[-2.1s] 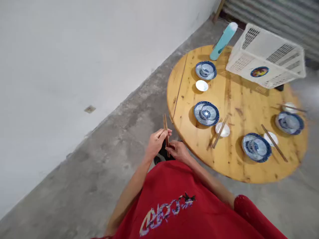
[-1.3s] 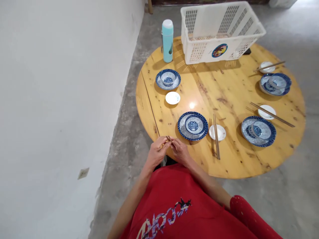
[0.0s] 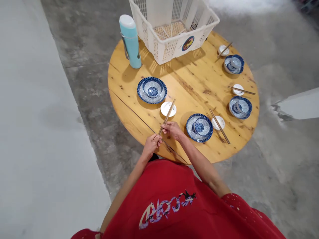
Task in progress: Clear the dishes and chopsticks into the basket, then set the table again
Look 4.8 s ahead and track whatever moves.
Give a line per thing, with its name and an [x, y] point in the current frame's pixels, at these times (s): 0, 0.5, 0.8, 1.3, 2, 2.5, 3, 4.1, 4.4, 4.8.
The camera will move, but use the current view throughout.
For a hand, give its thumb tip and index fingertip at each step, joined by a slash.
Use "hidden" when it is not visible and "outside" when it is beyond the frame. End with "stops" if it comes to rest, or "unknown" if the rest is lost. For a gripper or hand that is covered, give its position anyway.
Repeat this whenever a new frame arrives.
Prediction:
pair of wooden chopsticks: [167, 118] [166, 114] [166, 113] [166, 111] stops
left hand: [161, 135]/[162, 139] [158, 130]/[159, 133] [157, 128]/[158, 131] [156, 127]/[157, 130] [156, 127]/[157, 129] [155, 123]/[156, 129] [157, 125]/[158, 129] [157, 124]/[158, 129] stops
right hand: [160, 126]/[163, 127] [159, 121]/[161, 122] [158, 119]/[161, 121] stops

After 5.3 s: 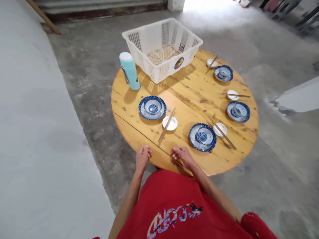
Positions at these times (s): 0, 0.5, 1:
left hand: [148, 145]/[150, 148] [151, 148]/[154, 151] [177, 162]/[178, 167]
right hand: [173, 148]/[172, 152] [175, 163]/[175, 167] [202, 176]/[200, 179]

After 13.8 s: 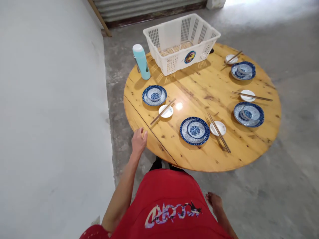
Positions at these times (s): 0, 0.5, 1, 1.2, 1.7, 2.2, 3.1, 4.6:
pair of wooden chopsticks: [163, 112] [163, 109] [160, 108] [163, 115] [172, 131] [171, 124] [195, 125] [195, 120]
pair of wooden chopsticks: [219, 133] [219, 133] [219, 133] [219, 133] [219, 133] [219, 133] [224, 132] [199, 120]
left hand: [146, 132]/[145, 129] [159, 120]/[156, 116] [156, 120]/[157, 123] [160, 128]/[159, 132] [169, 143]/[170, 144] [170, 133]/[171, 136] [197, 134]/[196, 136] [195, 133]/[196, 135]

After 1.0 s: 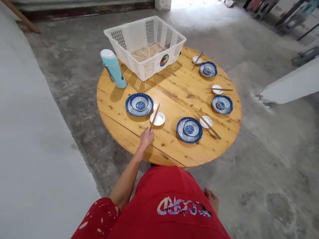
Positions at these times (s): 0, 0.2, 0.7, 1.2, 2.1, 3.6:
pair of wooden chopsticks: [155, 118] [163, 125] [181, 139] [179, 132] [201, 127] [198, 122]
pair of wooden chopsticks: [208, 125] [208, 125] [208, 125] [208, 125] [214, 124] [197, 121]
left hand: [152, 131]/[153, 133] [162, 139]/[161, 143] [180, 151]/[180, 151] [180, 141]/[179, 144] [203, 134]/[201, 136] [202, 135]/[201, 135]
right hand: [206, 183]/[203, 185] [200, 161]/[197, 162] [177, 143]/[173, 145] [202, 132]/[199, 131] [214, 135]/[211, 138] [198, 142]/[190, 144]

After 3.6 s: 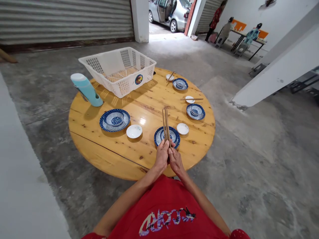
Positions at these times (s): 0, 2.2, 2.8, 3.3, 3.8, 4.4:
pair of wooden chopsticks: [165, 129] [268, 155] [235, 112] [216, 104] [217, 98] [209, 96]
pair of wooden chopsticks: [192, 100] [192, 100] [192, 100] [192, 100] [191, 99] [202, 91]
left hand: [170, 141]/[171, 142] [276, 160]/[270, 163] [244, 110]/[243, 116] [219, 99]/[218, 105] [217, 93]/[216, 98] [210, 91]/[208, 95]

